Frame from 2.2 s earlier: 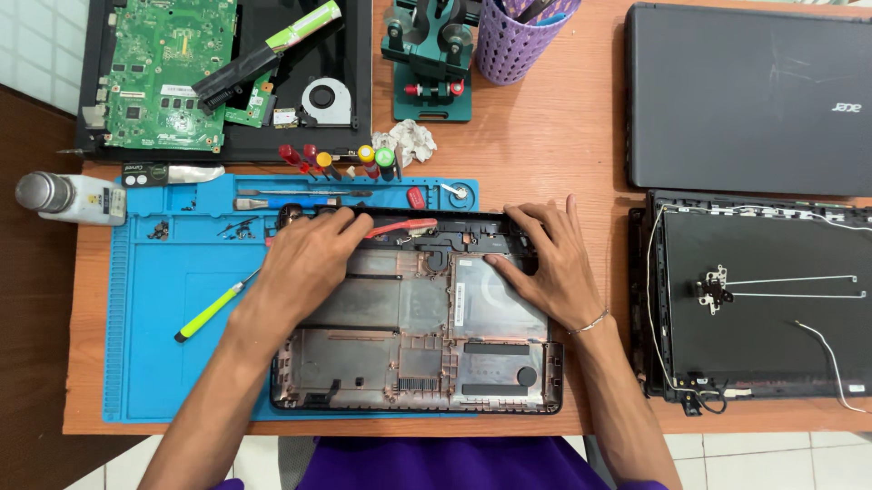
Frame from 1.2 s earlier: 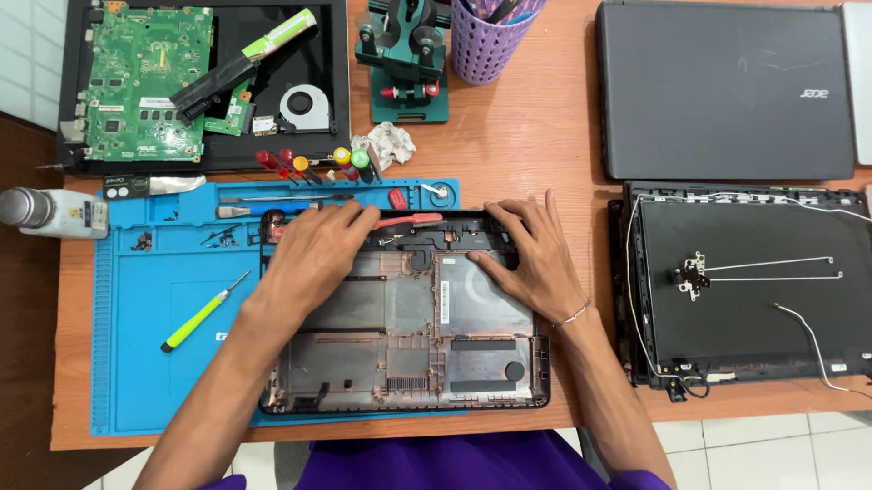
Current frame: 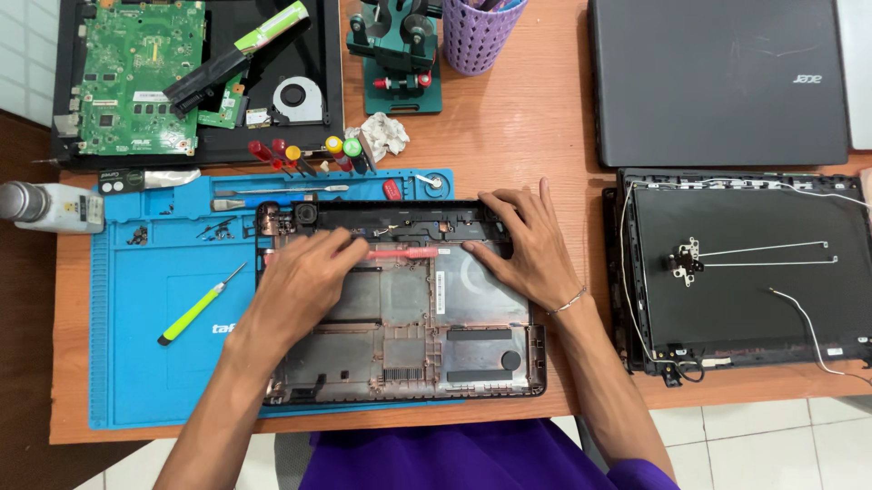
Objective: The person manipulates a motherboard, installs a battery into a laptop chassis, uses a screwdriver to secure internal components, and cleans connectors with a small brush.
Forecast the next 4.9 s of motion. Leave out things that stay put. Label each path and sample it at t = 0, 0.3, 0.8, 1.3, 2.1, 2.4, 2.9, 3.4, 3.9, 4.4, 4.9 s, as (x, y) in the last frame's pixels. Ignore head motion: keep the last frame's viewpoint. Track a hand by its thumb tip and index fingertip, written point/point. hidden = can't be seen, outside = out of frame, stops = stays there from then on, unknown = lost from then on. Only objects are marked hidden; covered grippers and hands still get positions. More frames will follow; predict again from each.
pink toothbrush: (384, 253) (383, 260) (374, 257) (381, 273) (382, 284) (383, 281) (382, 299) (386, 317) (376, 312) (381, 317) (368, 323)
left hand: (335, 258)/(351, 250) (333, 275)/(347, 266) (338, 269)/(336, 270) (351, 283)/(344, 284) (353, 299)/(346, 297) (352, 298)/(348, 295) (352, 308)/(348, 306) (354, 320)/(353, 315) (345, 319)/(342, 317) (346, 319)/(347, 315) (334, 325)/(333, 321)
right hand: (466, 248)/(482, 194) (467, 247)/(483, 194) (467, 247)/(482, 194) (468, 247)/(483, 193) (467, 245)/(483, 193) (468, 244)/(483, 193) (466, 247)/(483, 194) (467, 247)/(480, 198) (455, 262)/(454, 237) stops

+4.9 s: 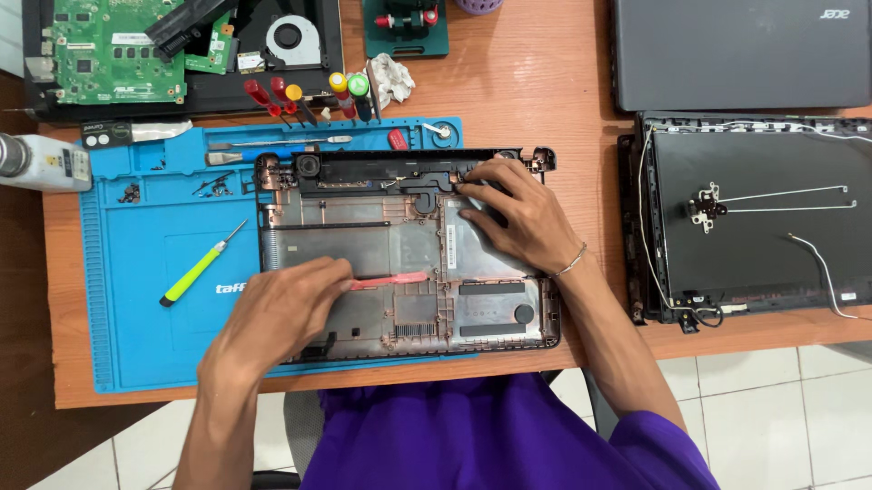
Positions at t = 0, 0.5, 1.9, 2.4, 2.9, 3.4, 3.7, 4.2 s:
pink toothbrush: (376, 282) (389, 269) (404, 279) (407, 282) (406, 272) (405, 276) (397, 288) (390, 300)
left hand: (341, 284)/(340, 280) (345, 263)/(349, 262) (348, 287)/(362, 278) (349, 290)/(365, 280) (358, 283)/(363, 278) (360, 289)/(369, 283) (355, 305)/(357, 296) (349, 317)/(353, 309)

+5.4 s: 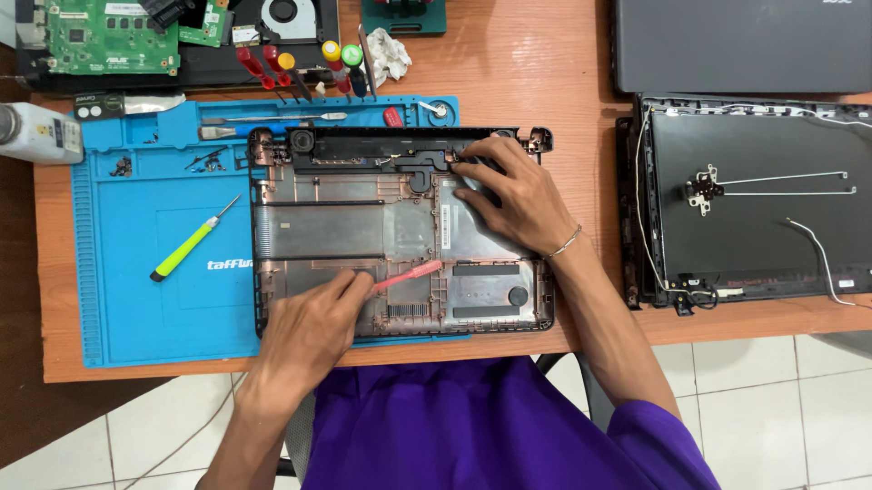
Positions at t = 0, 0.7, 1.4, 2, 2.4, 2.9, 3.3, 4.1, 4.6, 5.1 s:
pink toothbrush: (394, 279) (390, 292) (412, 284) (415, 287) (400, 303) (409, 289) (403, 292) (359, 283) (382, 251) (393, 250)
left hand: (353, 296)/(355, 290) (354, 305)/(352, 303) (364, 316)/(378, 295) (364, 318)/(375, 306) (369, 310)/(361, 310) (363, 298)/(370, 292) (367, 297)/(364, 294) (327, 293)/(321, 301) (356, 264)/(348, 265) (361, 256)/(355, 255)
right hand: (456, 195)/(458, 168) (458, 194)/(458, 169) (456, 196)/(458, 170) (457, 194)/(458, 169) (457, 193)/(458, 168) (458, 192)/(459, 168) (454, 198)/(452, 174) (451, 246)/(444, 239) (461, 214)/(458, 202) (452, 224)/(448, 164)

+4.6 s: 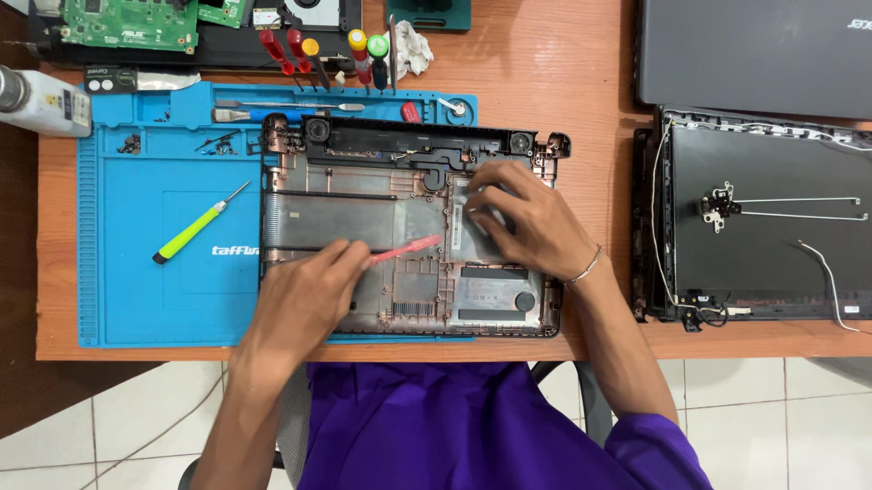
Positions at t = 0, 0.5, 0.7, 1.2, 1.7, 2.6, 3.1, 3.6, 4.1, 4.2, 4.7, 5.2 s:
pink toothbrush: (391, 253) (402, 253) (391, 259) (398, 255) (390, 225) (367, 226) (359, 234) (359, 209) (357, 204) (363, 205) (366, 199) (353, 194)
left hand: (364, 265)/(355, 265) (369, 257)/(363, 255) (362, 260)/(358, 259) (366, 256)/(361, 252) (360, 230)/(351, 231) (335, 232)/(330, 236) (334, 246)/(326, 247) (333, 217)/(323, 220) (328, 209)/(314, 216) (331, 210)/(320, 213) (336, 201)/(324, 204) (322, 194)/(307, 200)
right hand: (474, 220)/(472, 209) (463, 230)/(464, 169) stops

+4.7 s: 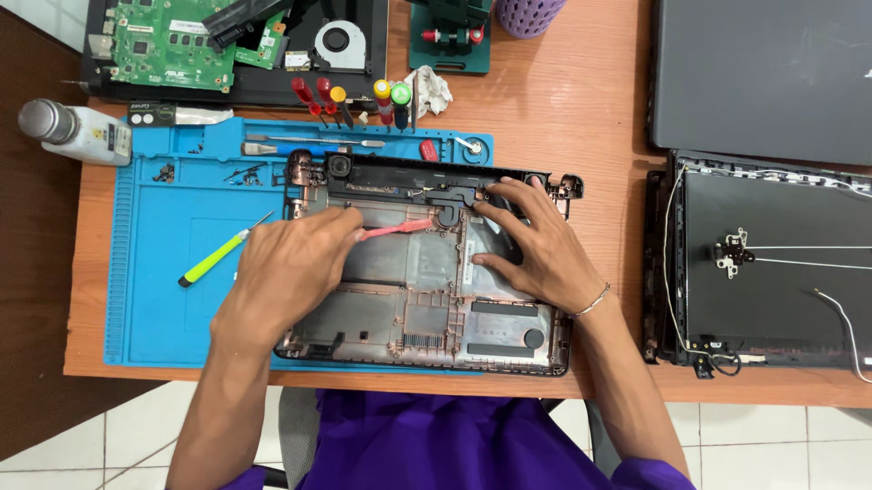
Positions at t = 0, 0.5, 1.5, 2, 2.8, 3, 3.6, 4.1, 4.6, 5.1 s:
pink toothbrush: (383, 230) (370, 225) (366, 222) (373, 221) (378, 219) (381, 218) (391, 221) (389, 223) (389, 222) (387, 230)
left hand: (355, 232)/(342, 233) (341, 225)/(327, 230) (339, 224)/(330, 220) (343, 225)/(333, 228) (348, 219)/(340, 219) (347, 218)/(340, 216) (353, 226)/(351, 223) (354, 230)/(349, 232) (356, 230)/(350, 231) (349, 239)/(347, 240)

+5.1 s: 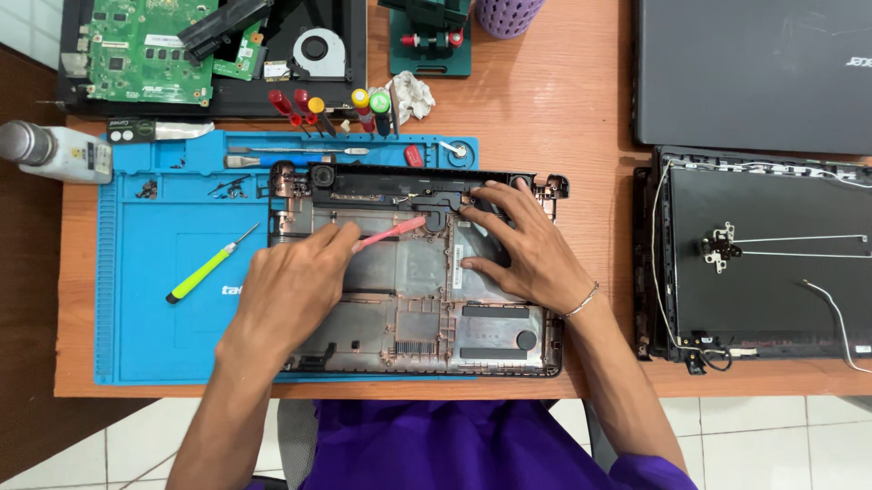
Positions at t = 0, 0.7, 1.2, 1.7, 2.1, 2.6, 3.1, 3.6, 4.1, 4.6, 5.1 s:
left hand: (339, 247)/(337, 249) (344, 252)/(336, 253) (350, 244)/(337, 247) (345, 236)/(332, 239) (351, 235)/(339, 237) (350, 226)/(341, 224) (354, 226)/(346, 225) (345, 229)/(337, 230) (343, 220)/(336, 222) (350, 263)/(341, 267) (350, 268)/(337, 274)

